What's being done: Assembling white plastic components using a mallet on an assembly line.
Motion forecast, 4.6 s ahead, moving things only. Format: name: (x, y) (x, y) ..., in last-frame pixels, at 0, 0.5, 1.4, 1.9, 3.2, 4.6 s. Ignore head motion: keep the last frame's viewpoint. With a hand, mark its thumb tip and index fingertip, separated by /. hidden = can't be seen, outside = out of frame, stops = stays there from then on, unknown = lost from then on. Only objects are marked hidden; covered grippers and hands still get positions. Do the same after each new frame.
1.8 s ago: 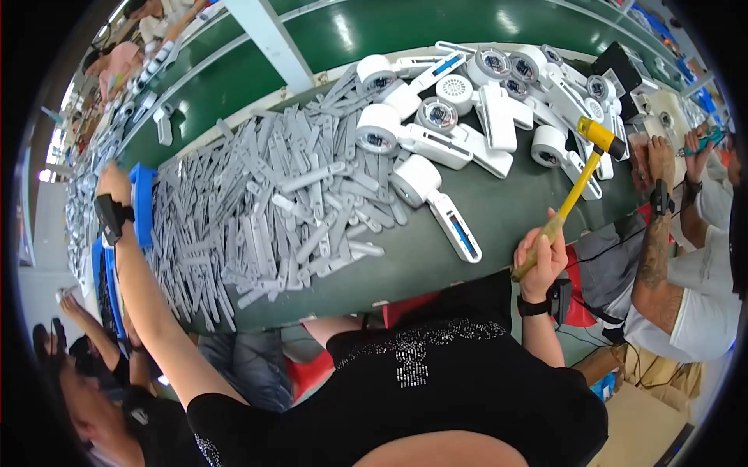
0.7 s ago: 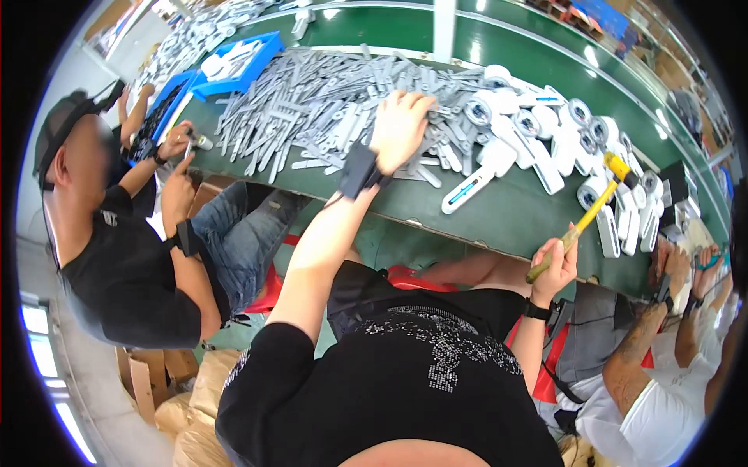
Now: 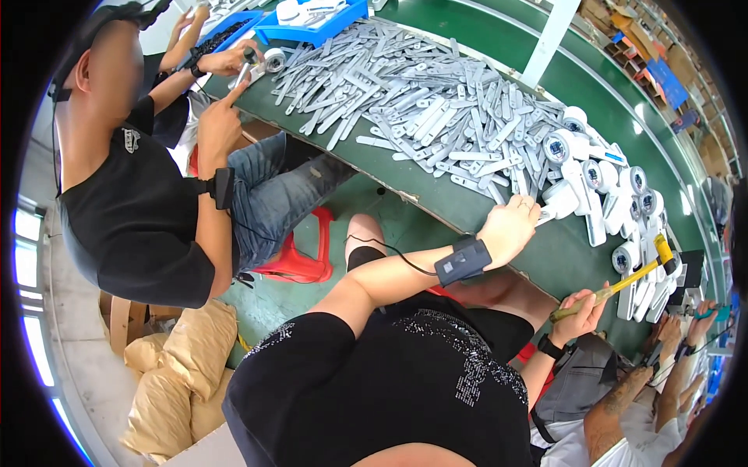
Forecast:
yellow-handled mallet: (622, 284) (623, 279) (561, 268) (550, 267) (538, 266) (515, 267)
white handheld fan body: (546, 211) (539, 226) stops
gray plastic cover strip: hidden hidden (528, 222) (522, 217) (511, 218) (523, 222)
left hand: (529, 236)/(531, 212) (525, 224)/(538, 206) (515, 222)/(534, 212) (520, 219)/(531, 210) (508, 230)/(508, 212) (503, 237)/(501, 219)
right hand: (593, 295)/(608, 281) (593, 294)/(607, 280) (543, 310)/(555, 287) (542, 315)/(552, 292) (535, 322)/(544, 298) (516, 319)/(526, 295)

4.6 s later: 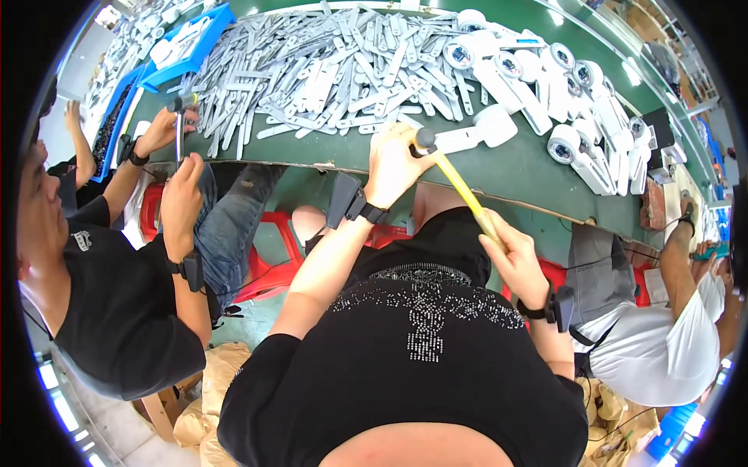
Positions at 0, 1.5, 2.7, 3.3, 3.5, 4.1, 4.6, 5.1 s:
yellow-handled mallet: (460, 189) (498, 162) (538, 193) (504, 187) (507, 186) (526, 180) (515, 179) (491, 186)
white handheld fan body: (470, 135) (479, 148) (481, 146) (485, 147) (483, 146) (484, 147) (485, 146) (478, 146)
gray plastic cover strip: hidden hidden (473, 141) (472, 142) (465, 141) (468, 143) (463, 143) (448, 147)
left hand: (437, 164)/(427, 147) (231, 135)/(227, 127) (464, 144)/(471, 127) (461, 146)/(469, 127) (463, 144)/(469, 130) (465, 146)/(470, 141) (460, 147)/(457, 136) (451, 154)/(444, 138)
right hand: (484, 240)/(485, 212) (492, 212)/(494, 187) (521, 242)/(530, 217) (510, 238)/(518, 213) (513, 239)/(516, 214) (524, 239)/(530, 210) (523, 236)/(528, 209) (507, 242)/(513, 211)

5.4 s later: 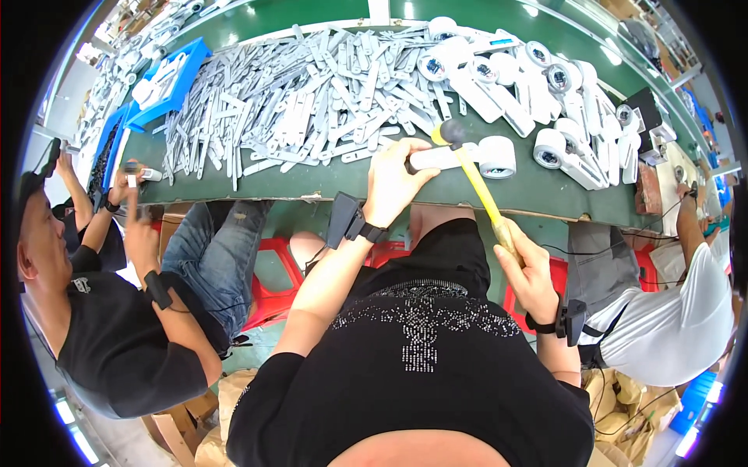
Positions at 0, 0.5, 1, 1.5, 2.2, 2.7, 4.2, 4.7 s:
yellow-handled mallet: (482, 191) (474, 197) (457, 200) (505, 187) (546, 177) (606, 220) (514, 194) (509, 193)
white handheld fan body: (464, 155) (465, 157) (469, 150) (474, 154) (286, 22) (310, 2) (310, 2) hidden
white handheld fan body: (567, 158) (567, 158) (567, 158) (567, 158) (567, 158) (567, 158) (567, 158) (448, 148)
gray plastic cover strip: (436, 158) (435, 161) (450, 153) (458, 155) (288, 19) hidden hidden hidden
left hand: (435, 169)/(426, 148) (435, 172)/(418, 138) (435, 169)/(419, 137) (444, 172)/(448, 144) (287, 23)/(267, 23) (471, 93)/(466, 79) (398, 126)/(395, 119) (431, 150)/(438, 132)
right hand: (497, 254)/(499, 222) (488, 255)/(489, 225) (481, 255)/(483, 225) (513, 241)/(516, 218) (534, 224)/(541, 201) (587, 248)/(595, 236) (513, 243)/(515, 218) (511, 247)/(513, 220)

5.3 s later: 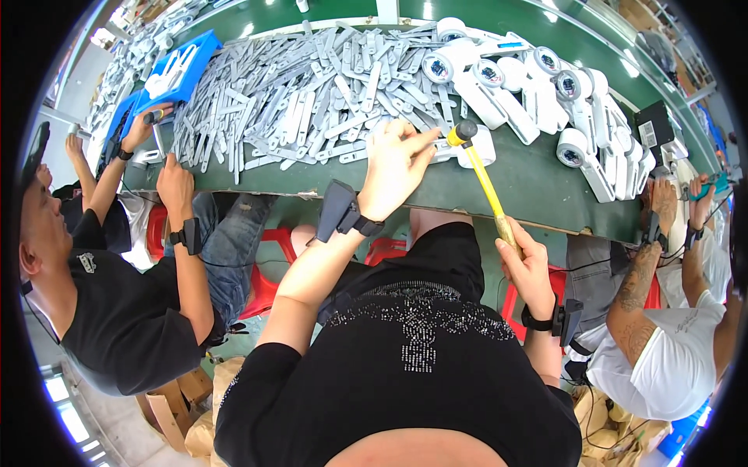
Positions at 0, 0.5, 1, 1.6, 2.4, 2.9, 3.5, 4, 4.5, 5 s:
yellow-handled mallet: (489, 190) (490, 184) (488, 184) (495, 180) (480, 190) (453, 198) (478, 193) (488, 200) (521, 189) (501, 178)
gray plastic cover strip: (437, 147) (428, 150) (429, 152) (427, 152) (423, 157) (425, 160) (423, 163) (430, 171) hidden hidden
left hand: (429, 149)/(434, 132) (430, 152)/(431, 144) (429, 153)/(431, 146) (425, 160)/(417, 144) (420, 172)/(408, 142) (413, 176)/(393, 131) (416, 177)/(397, 133) (424, 177)/(422, 154) (383, 154)/(399, 153) (213, 140)/(205, 139)
right hand: (499, 244)/(502, 218) (508, 237)/(511, 209) (509, 236)/(510, 208) (507, 236)/(509, 206) (491, 249)/(494, 217) (477, 258)/(475, 225) (495, 250)/(497, 220) (496, 254)/(497, 224) (512, 241)/(516, 214) (498, 235)/(500, 209)

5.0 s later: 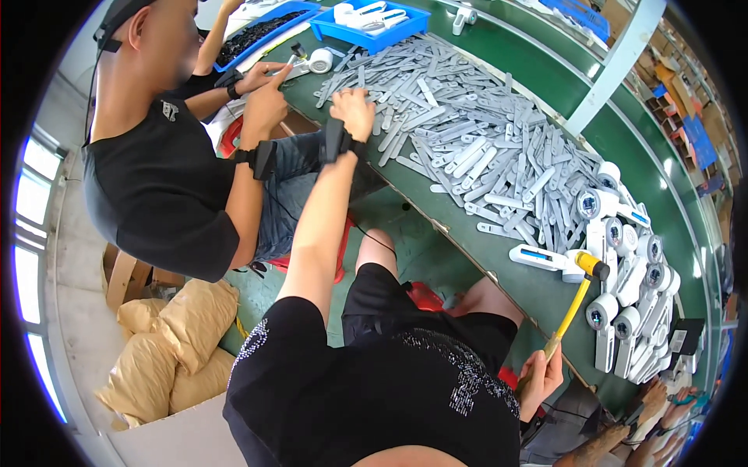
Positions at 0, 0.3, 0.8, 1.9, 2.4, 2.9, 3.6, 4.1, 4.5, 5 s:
yellow-handled mallet: (572, 312) (569, 317) (571, 331) (552, 312) (555, 311) (560, 312) (573, 314) (542, 312) (525, 303) (549, 308)
gray plastic cover strip: hidden hidden (554, 254) (548, 264) (546, 264) (540, 262) (537, 262) (527, 260) (538, 261) (531, 257)
left hand: (373, 104)/(367, 97) (371, 88)/(367, 82) (548, 260)/(558, 246) (538, 267)/(555, 255) (541, 268)/(547, 262) (538, 267)/(544, 264) (533, 268)/(540, 253) (523, 268)/(528, 251) (521, 267)/(528, 226) (524, 269)/(529, 225)
right hand: (541, 352)/(554, 334) (536, 357)/(551, 339) (537, 368)/(553, 350) (533, 357)/(549, 339) (534, 358)/(548, 340) (542, 361)/(558, 341) (545, 366)/(563, 344) (529, 363)/(544, 342) (518, 356)/(532, 332) (531, 358)/(544, 338)

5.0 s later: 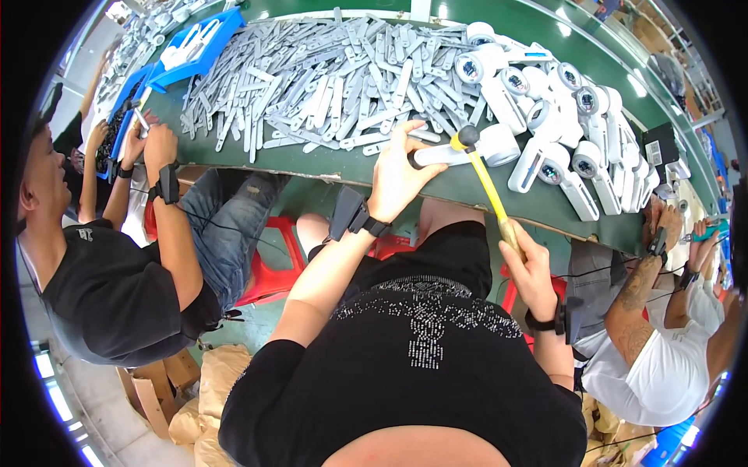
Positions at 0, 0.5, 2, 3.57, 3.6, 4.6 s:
yellow-handled mallet: (490, 193) (469, 201) (549, 188) (541, 189) (543, 189) (533, 193)
white handheld fan body: (470, 149) (472, 152) outside outside outside hidden
gray plastic cover strip: (441, 155) (448, 156) outside hidden hidden hidden
left hand: (441, 171)/(419, 127) (440, 169)/(419, 127) outside/(344, 2) (391, 94)/(404, 89) (392, 92)/(404, 88) (443, 163)/(437, 147)
right hand: (503, 250)/(504, 224) (490, 255)/(493, 226) (530, 232)/(537, 209) (525, 236)/(531, 214) (525, 237)/(531, 214) (518, 246)/(524, 221)

